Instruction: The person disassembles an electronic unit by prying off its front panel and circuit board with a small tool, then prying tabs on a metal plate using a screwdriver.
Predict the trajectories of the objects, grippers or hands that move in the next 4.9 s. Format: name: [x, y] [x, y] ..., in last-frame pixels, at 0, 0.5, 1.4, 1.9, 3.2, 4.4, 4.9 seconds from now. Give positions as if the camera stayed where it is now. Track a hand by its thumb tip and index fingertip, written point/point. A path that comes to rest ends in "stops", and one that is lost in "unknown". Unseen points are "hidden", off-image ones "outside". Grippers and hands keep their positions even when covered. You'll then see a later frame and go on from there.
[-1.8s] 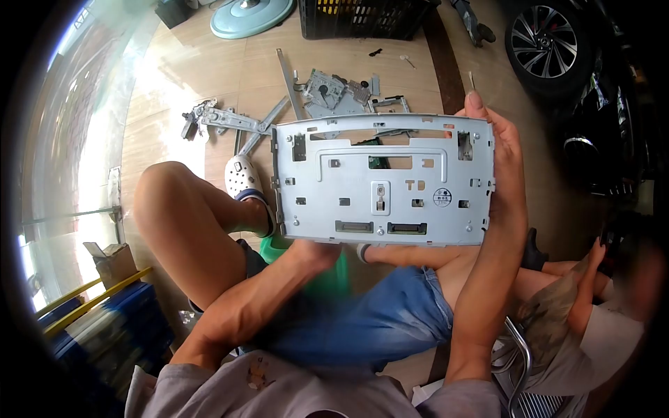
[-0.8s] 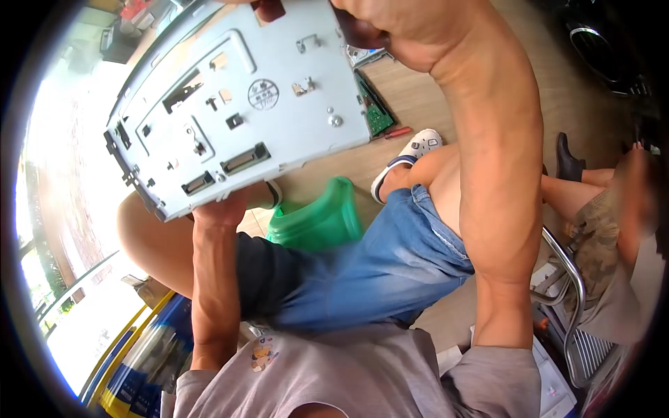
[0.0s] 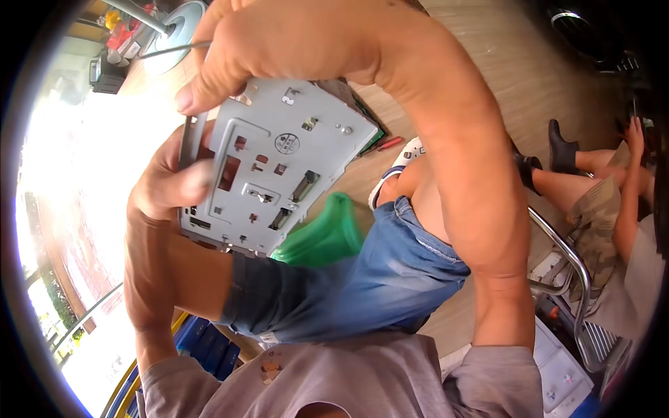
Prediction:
gray metal chassis plate: [274, 167] [274, 182] [200, 144] [250, 112] [233, 139] [233, 140] [238, 142]
small green-handled screwdriver: [204, 44] [235, 58] outside outside [181, 61] [224, 47] [225, 62]
left hand: [202, 174]/[237, 135] [241, 148]/[264, 140] [166, 127]/[201, 103] [227, 96]/[242, 66] [218, 117]/[237, 81] [221, 123]/[239, 83] [229, 125]/[246, 92]
right hand: [212, 84]/[248, 94] [227, 119]/[241, 90] outside outside [168, 67]/[184, 54] [208, 48]/[225, 41] [205, 54]/[227, 52]

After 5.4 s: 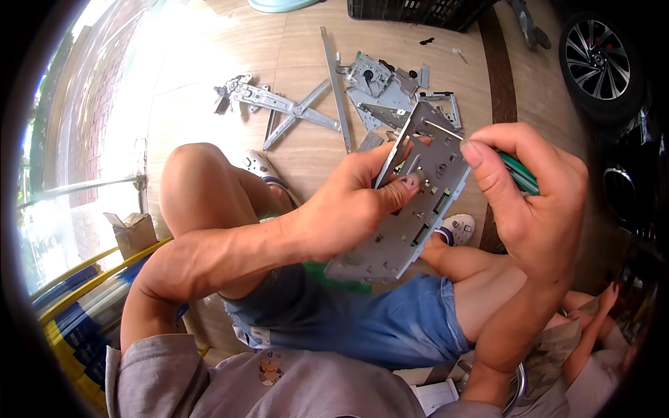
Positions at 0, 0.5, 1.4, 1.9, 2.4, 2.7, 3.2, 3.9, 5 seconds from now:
gray metal chassis plate: [402, 199] [414, 194] [423, 210] [423, 208] [425, 201] [426, 219] [414, 207] [416, 205] [287, 154]
small green-handled screwdriver: [489, 154] [495, 139] [524, 140] [517, 123] [509, 116] [464, 125] [519, 142] [506, 152] [384, 226]
left hand: [420, 187]/[433, 151] [424, 174]/[432, 163] [443, 164]/[452, 178] [447, 166]/[461, 165] [445, 167]/[456, 167] [443, 192]/[454, 193] [429, 187]/[445, 168] [428, 179]/[441, 165] [240, 93]/[273, 91]
right hand: [470, 143]/[480, 142] [474, 123]/[480, 118] [640, 130]/[548, 82] [631, 126]/[559, 116] unknown

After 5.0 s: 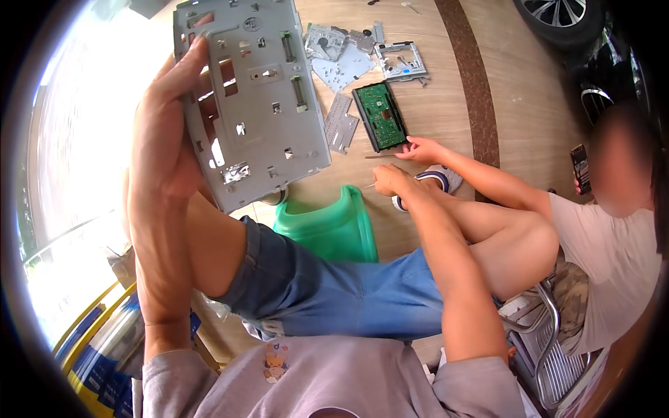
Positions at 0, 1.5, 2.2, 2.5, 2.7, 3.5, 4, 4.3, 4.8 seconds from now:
gray metal chassis plate: [254, 99] [335, 70] [369, 109] [400, 130] [419, 125] [436, 108] [427, 98] [426, 101] [421, 104]
red-handled screwdriver: [391, 156] [397, 163] [583, 8] hidden hidden hidden hidden hidden hidden
left hand: [198, 45]/[231, 45] [311, 8]/[315, 13] [348, 28]/[364, 30] [394, 68]/[409, 70] [407, 65]/[417, 60] [432, 63]/[439, 48] [422, 48]/[434, 38] [426, 52]/[440, 43] [423, 54]/[432, 37]
right hand: [381, 184]/[379, 184] [410, 144]/[419, 149] unknown

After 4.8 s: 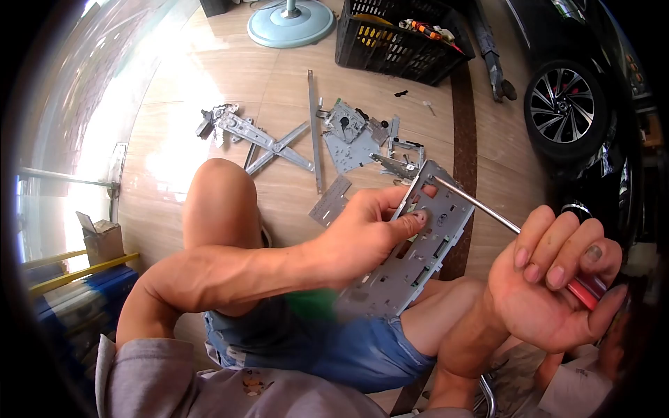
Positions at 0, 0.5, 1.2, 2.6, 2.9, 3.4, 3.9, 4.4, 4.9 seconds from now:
gray metal chassis plate: [411, 246] [409, 249] [405, 243] [371, 247] [370, 239] [376, 238] [381, 240] [382, 241] [389, 248]
red-handled screwdriver: [531, 240] [530, 243] [517, 226] [500, 248] [491, 244] [494, 245] [497, 242] [498, 239] [505, 241]
left hand: [424, 216]/[436, 194] [426, 216]/[439, 195] [421, 219]/[435, 205] [387, 232]/[400, 210] [385, 219]/[398, 195] [391, 219]/[401, 199] [397, 219]/[409, 200] [400, 221]/[409, 203] [396, 224]/[402, 212]
right hand: [627, 297]/[591, 267] [628, 306]/[595, 266] [623, 277]/[623, 210] [577, 263]/[587, 211] [542, 280]/[549, 234] [547, 280]/[570, 216] [544, 271]/[552, 226] [555, 257]/[575, 208] [531, 248]/[555, 211]

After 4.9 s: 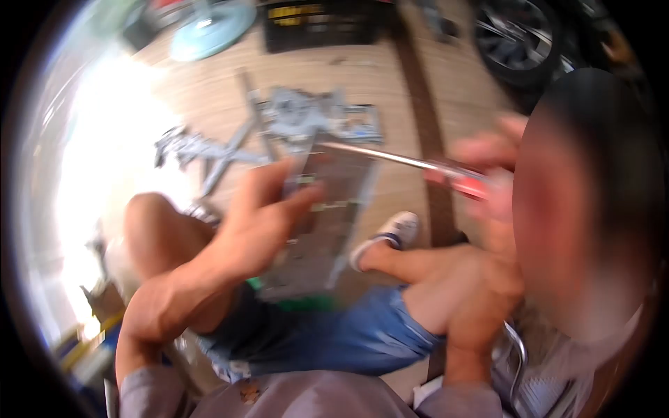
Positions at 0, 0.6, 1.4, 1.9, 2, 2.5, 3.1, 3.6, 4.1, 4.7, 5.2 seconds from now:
gray metal chassis plate: [324, 217] [279, 281] [314, 243] [292, 245] [293, 243] [290, 245] [298, 241] [290, 233] [281, 240] stops
red-handled screwdriver: [431, 167] [424, 195] [412, 240] [381, 215] [378, 215] [391, 203] [474, 220] [329, 180] [332, 190] [336, 196] [335, 185]
left hand: [320, 189]/[328, 174] [259, 182]/[272, 188] [302, 193]/[321, 211] [291, 187]/[309, 216] [290, 190]/[306, 216] [288, 189]/[306, 214] [301, 196]/[315, 207] [304, 212]/[308, 203] [295, 221]/[302, 205] [297, 222]/[308, 204] [298, 221]/[310, 206]
right hand: [473, 166]/[496, 106] [360, 242]/[402, 207] [450, 259]/[515, 163] [426, 242]/[533, 124] [419, 248]/[537, 123] [443, 241]/[546, 107] [512, 197]/[510, 146] [299, 167]/[307, 159] [299, 169]/[302, 161] [309, 173]/[306, 161] [301, 167]/[309, 161]

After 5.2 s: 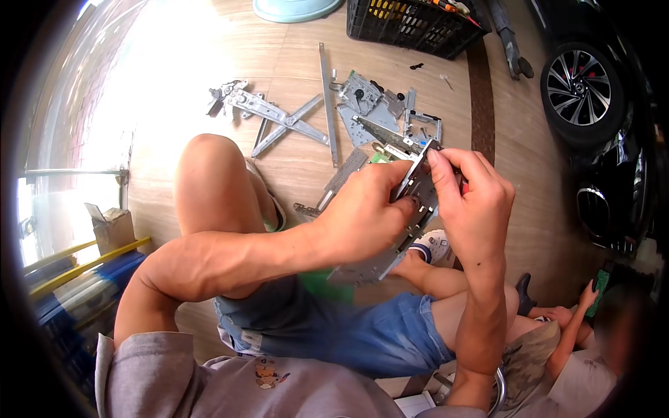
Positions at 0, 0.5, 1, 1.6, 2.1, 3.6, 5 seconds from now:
gray metal chassis plate: [389, 217] [398, 223] [403, 225] [403, 221] [404, 224] [427, 239] [443, 283]
left hand: [410, 204]/[420, 194] [416, 205]/[427, 190] [425, 203]/[430, 197] [431, 200]/[431, 192] [424, 202]/[431, 193] [439, 202]/[444, 192] [477, 255]/[494, 246]
right hand: [436, 157]/[443, 154] [439, 160]/[443, 153] [446, 157]/[453, 168] [444, 158]/[451, 167] [442, 159]/[447, 163] [461, 160]/[464, 168] [515, 206]/[509, 215]

